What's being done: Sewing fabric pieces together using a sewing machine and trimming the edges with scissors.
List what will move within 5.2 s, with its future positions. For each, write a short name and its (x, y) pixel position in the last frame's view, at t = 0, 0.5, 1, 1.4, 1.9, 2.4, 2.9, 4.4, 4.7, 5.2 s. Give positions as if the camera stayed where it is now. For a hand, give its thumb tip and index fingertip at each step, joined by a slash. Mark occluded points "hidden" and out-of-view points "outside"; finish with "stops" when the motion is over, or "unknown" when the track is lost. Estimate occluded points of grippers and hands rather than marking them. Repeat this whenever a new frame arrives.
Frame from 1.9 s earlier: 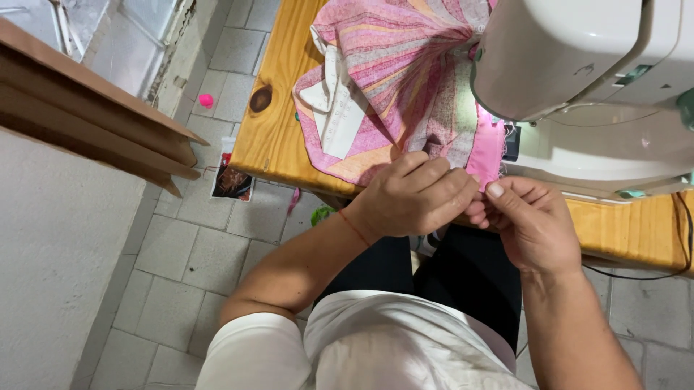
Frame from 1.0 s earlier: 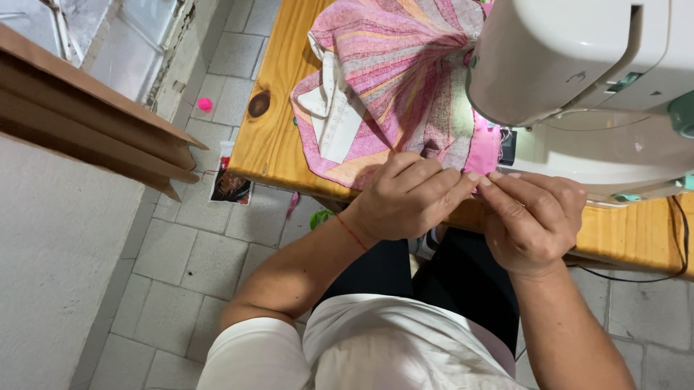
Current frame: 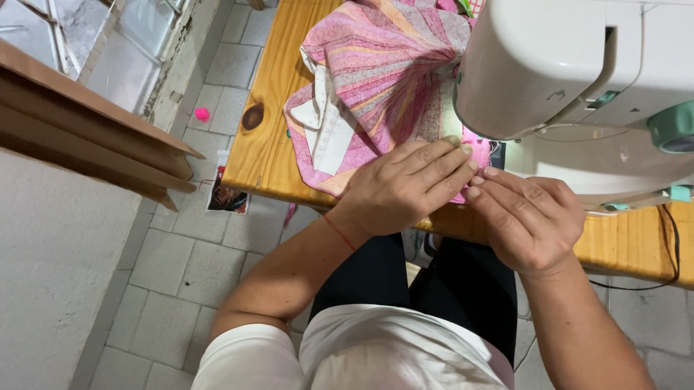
pink striped calendar-print cloth: (382, 100) (382, 96) (382, 92) (380, 89) (379, 86) (378, 84) (378, 80) stops
left hand: (455, 173)/(472, 163) (458, 170)/(473, 161) (459, 167)/(476, 155) (459, 166)/(475, 150) (456, 164)/(473, 145) (459, 162)/(474, 144) (455, 150)/(458, 150) (453, 163)/(458, 160) (450, 160)/(465, 151) (446, 161)/(466, 148)
right hand: (482, 189)/(469, 190) (485, 183)/(472, 186) (486, 179)/(475, 179) (484, 175)/(473, 178) (487, 171)/(473, 174) (489, 164)/(472, 166) (487, 157)/(471, 157) (479, 179)/(480, 159) (480, 176)/(480, 156) (479, 173)/(479, 150)

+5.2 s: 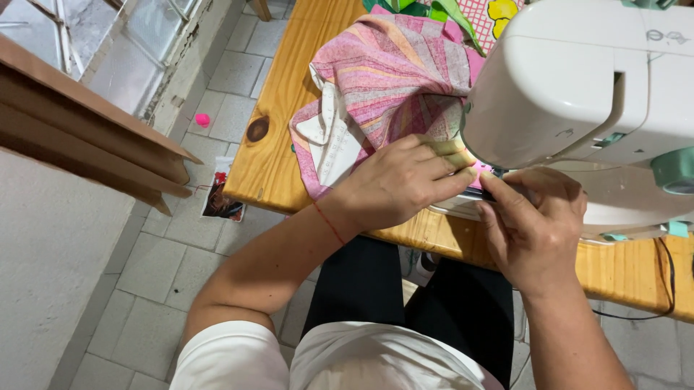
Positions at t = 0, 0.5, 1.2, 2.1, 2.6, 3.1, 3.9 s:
left hand: (452, 184)/(473, 173) (459, 183)/(475, 176) (453, 185)/(478, 178) (451, 184)/(479, 176) (447, 182)/(479, 176) (442, 180)/(476, 175) (440, 171)/(473, 167)
right hand: (485, 198)/(485, 175) (478, 199)/(484, 174) (485, 202)/(488, 179) (499, 196)/(496, 177) (499, 196)/(487, 180) (492, 196)/(488, 178) (483, 198)/(492, 171)

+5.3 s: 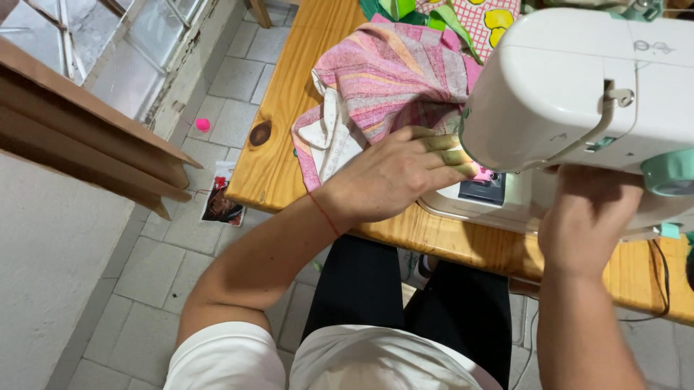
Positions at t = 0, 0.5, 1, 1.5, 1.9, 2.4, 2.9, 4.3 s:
left hand: (438, 172)/(474, 171) (441, 176)/(475, 172) (435, 172)/(473, 172) (440, 175)/(472, 172) (447, 179)/(475, 173) (447, 180)/(474, 173) (447, 176)/(469, 169) (455, 172)/(448, 177)
right hand: (568, 165)/(576, 150) (525, 205)/(497, 175) (566, 176)/(564, 175) (532, 184)/(529, 184) (488, 199)/(485, 176) (482, 200)/(484, 179) (473, 205)/(483, 179) (587, 267)/(648, 245)

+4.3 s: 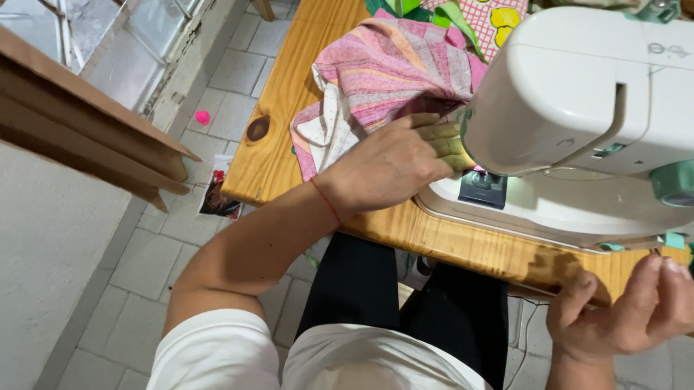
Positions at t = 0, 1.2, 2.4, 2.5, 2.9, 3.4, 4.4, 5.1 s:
pink striped calendar-print cloth: (386, 91) (384, 92) (385, 94) (385, 93) (386, 93) (385, 96) (375, 102) (350, 107)
left hand: (456, 175)/(448, 179) (448, 154)/(465, 159) (461, 161)/(476, 163) (463, 157)/(475, 162) (459, 162)/(476, 163) (439, 147)/(450, 159) (458, 132)/(462, 115) (428, 161)/(425, 152)
right hand: (589, 275)/(653, 255) (601, 255)/(676, 240) (628, 264)/(656, 241) (628, 260)/(658, 240) (669, 237)/(663, 238) (576, 249)/(568, 235) (573, 173)/(568, 183) (468, 186)/(466, 175)

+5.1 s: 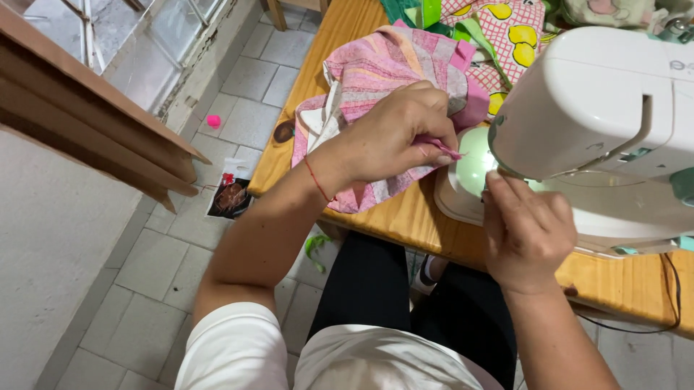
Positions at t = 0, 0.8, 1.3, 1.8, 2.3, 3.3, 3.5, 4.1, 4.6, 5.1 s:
pink striped calendar-print cloth: (385, 110) (394, 112) (391, 113) (394, 119) (371, 172) (347, 179) (344, 178) (327, 194) (334, 191) (352, 151)
left hand: (457, 163)/(454, 155) (503, 89)/(498, 88) (500, 98)/(493, 96) (414, 175)/(409, 184) (378, 248)/(380, 241) (404, 188)/(391, 184) (381, 169)/(377, 165) (313, 189)/(326, 180) (282, 159)/(297, 167) (312, 148)/(343, 110)
right hand: (493, 187)/(491, 177) (488, 167)/(502, 159) (506, 169)/(501, 161) (441, 204)/(440, 200) (422, 217)/(436, 207) (391, 257)/(385, 227) (427, 255)/(411, 221) (427, 172)/(427, 163) (444, 154)/(437, 145) (406, 237)/(387, 222)

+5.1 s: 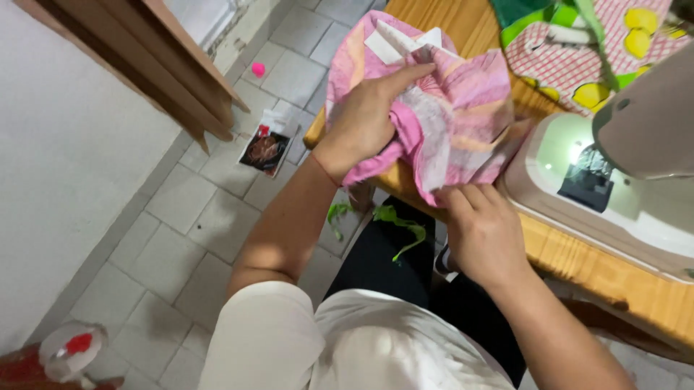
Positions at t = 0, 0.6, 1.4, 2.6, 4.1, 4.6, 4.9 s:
pink striped calendar-print cloth: (425, 110) (441, 147) (524, 248) (446, 190) (445, 186) (435, 183) (431, 182)
left hand: (383, 100)/(427, 64) outside (526, 219)/(522, 199) (567, 138)/(553, 140) (617, 220)/(602, 219) (603, 216)/(587, 209) (596, 213)/(584, 207)
right hand: (460, 212)/(444, 192) (546, 269)/(541, 272) (666, 234)/(655, 232) (611, 225)/(632, 239) (613, 230)/(612, 225) (593, 229)/(610, 230) (588, 228)/(606, 222)

